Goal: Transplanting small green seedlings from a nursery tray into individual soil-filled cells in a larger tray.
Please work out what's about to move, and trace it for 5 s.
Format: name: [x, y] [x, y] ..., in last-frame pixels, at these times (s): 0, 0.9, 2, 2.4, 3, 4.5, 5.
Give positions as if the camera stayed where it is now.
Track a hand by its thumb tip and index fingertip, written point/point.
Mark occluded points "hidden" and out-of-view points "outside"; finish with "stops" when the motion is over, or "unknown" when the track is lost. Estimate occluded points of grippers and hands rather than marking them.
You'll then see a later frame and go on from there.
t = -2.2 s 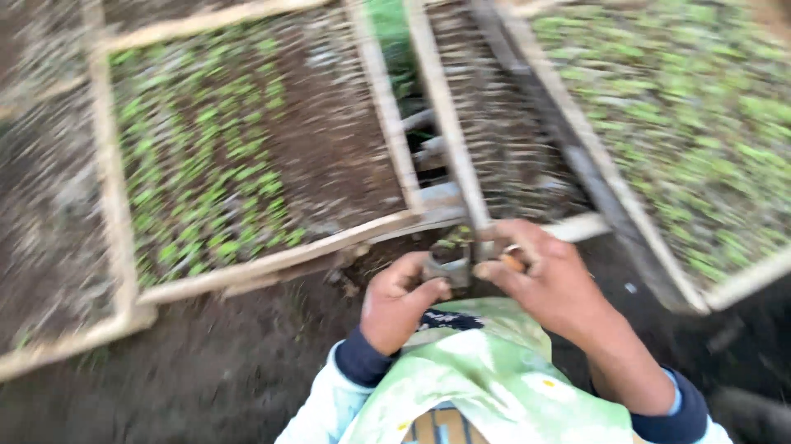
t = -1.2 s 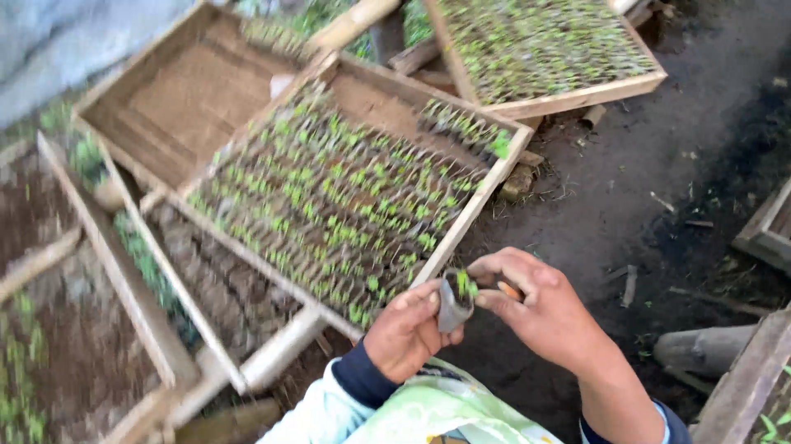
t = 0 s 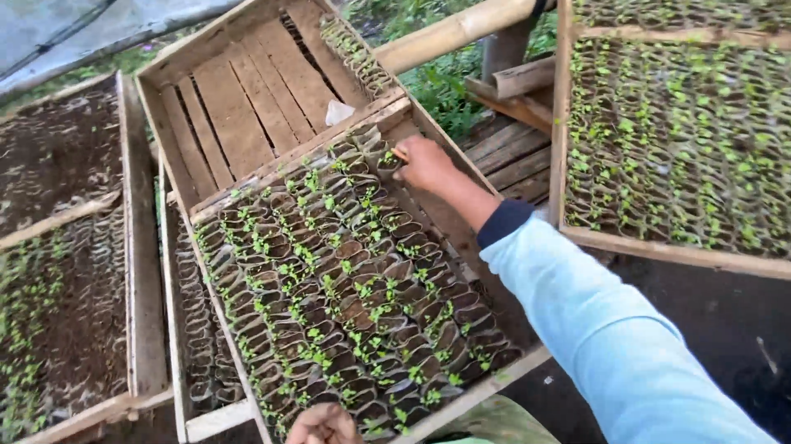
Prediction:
small wooden stick: [405, 232] [420, 127] [464, 213] [402, 166] [393, 139] [486, 220] [483, 242]
grey seedling bag: [389, 166] [375, 156] stops
grey seedling bag: [489, 232] [489, 232] [482, 230] [413, 186] [391, 177] [384, 169] [384, 169]
left hand: [309, 426]/[334, 406] outside/[365, 434] [481, 293]/[484, 275] [446, 228]/[437, 216] [409, 196]/[399, 185] [395, 181]/[392, 186] [394, 182]/[373, 190]
right hand: [394, 179]/[405, 167] [415, 146]/[422, 133] [484, 219]/[483, 208] [418, 180]/[417, 169] [399, 154]/[392, 159] [511, 230]/[505, 227] [501, 238]/[502, 233]

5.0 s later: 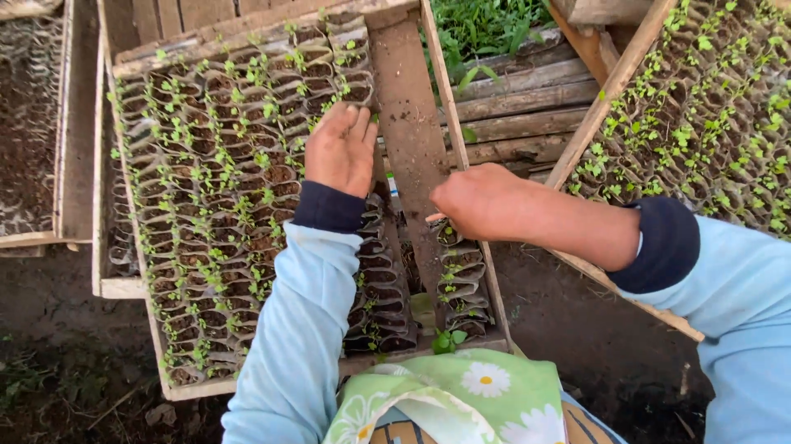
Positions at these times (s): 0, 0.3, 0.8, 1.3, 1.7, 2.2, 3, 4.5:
small wooden stick: [435, 218] [415, 146] [359, 91] [375, 89] [381, 101] [370, 95] [374, 106] [360, 130]
grey seedling bag: [455, 234] [421, 185] [372, 127] [369, 126] [366, 121] [359, 118] [362, 111] [362, 111]
grey seedling bag: [461, 268] [461, 268] [461, 268] [461, 268] [461, 268] [461, 268] [461, 268] [377, 154]
left hand: [354, 111]/[338, 105] [347, 120]/[336, 104] [365, 149]/[369, 145] [354, 147]/[368, 143] [335, 130]/[355, 133] [328, 129]/[348, 136] [323, 118]/[338, 138] [368, 181]/[389, 179]
right hand: [456, 223]/[461, 215] [433, 175]/[441, 164] [376, 112]/[384, 107] [376, 107]/[392, 110] [387, 126]/[395, 122] [375, 129]/[384, 119] [393, 124]/[390, 118] [380, 143]/[377, 135]

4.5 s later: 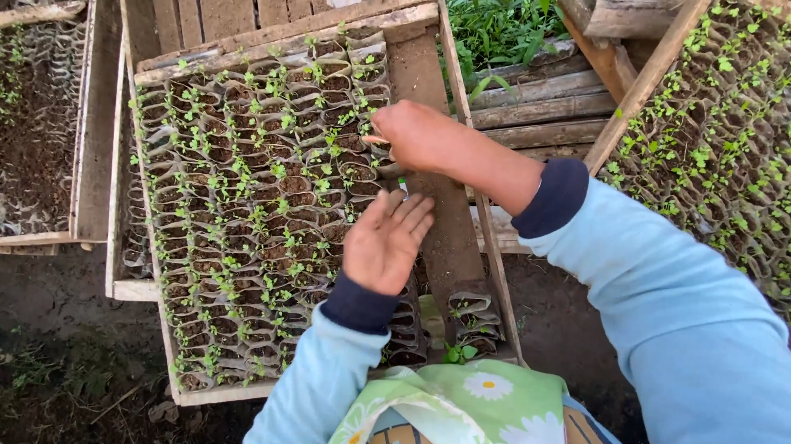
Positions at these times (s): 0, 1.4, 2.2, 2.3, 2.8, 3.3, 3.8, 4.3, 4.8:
small wooden stick: [374, 141] [470, 312] [451, 293] [447, 268] [399, 179] [397, 181] [415, 154] [405, 150] [431, 206]
grey seedling bag: [391, 165] [390, 149] stops
grey seedling bag: [473, 311] [479, 318] [469, 315] [463, 290] [399, 192] [396, 188] [401, 179] [398, 180] [408, 182]
left hand: [382, 194]/[401, 190] [392, 173]/[395, 159] [384, 169]/[392, 167] [376, 166]/[390, 168] [350, 159]/[361, 145] [388, 224]/[393, 202] [406, 211]/[396, 198] [404, 213]/[394, 198] [399, 206]/[391, 213]
right hand: [394, 155]/[391, 146] [502, 314]/[480, 289] [464, 282]/[465, 279] [469, 267]/[467, 267] [416, 192]/[412, 172] [407, 192]/[406, 170] [416, 181]/[420, 164] [413, 162]/[417, 157] [440, 211]/[461, 217]

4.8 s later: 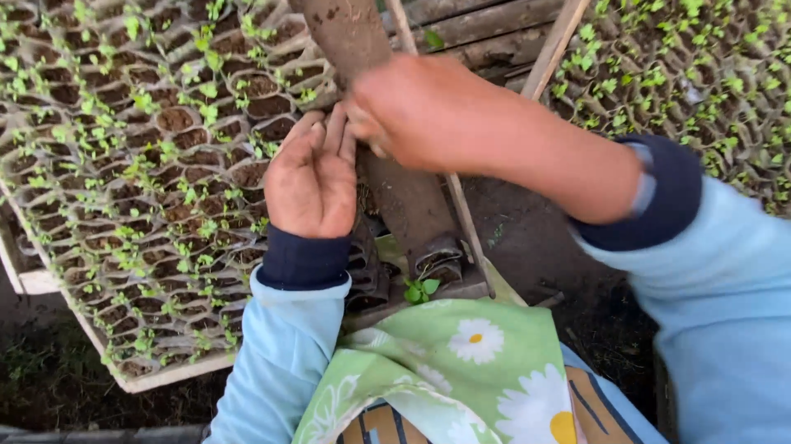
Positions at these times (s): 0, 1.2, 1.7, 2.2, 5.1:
small wooden stick: [358, 126] [423, 276] [405, 216] [332, 117] hidden
grey bag with broad-leaved seedling: [435, 271] [419, 283] [399, 230] [326, 129] [302, 105]
left hand: [322, 133]/[313, 143] [321, 144]/[312, 111] [308, 151]/[299, 116] [261, 190]/[244, 132] [333, 232]/[353, 204]
right hand: [372, 131]/[399, 134] [413, 270]/[428, 262] [430, 230]/[434, 217] [354, 138]/[357, 122] [461, 338]/[460, 306]

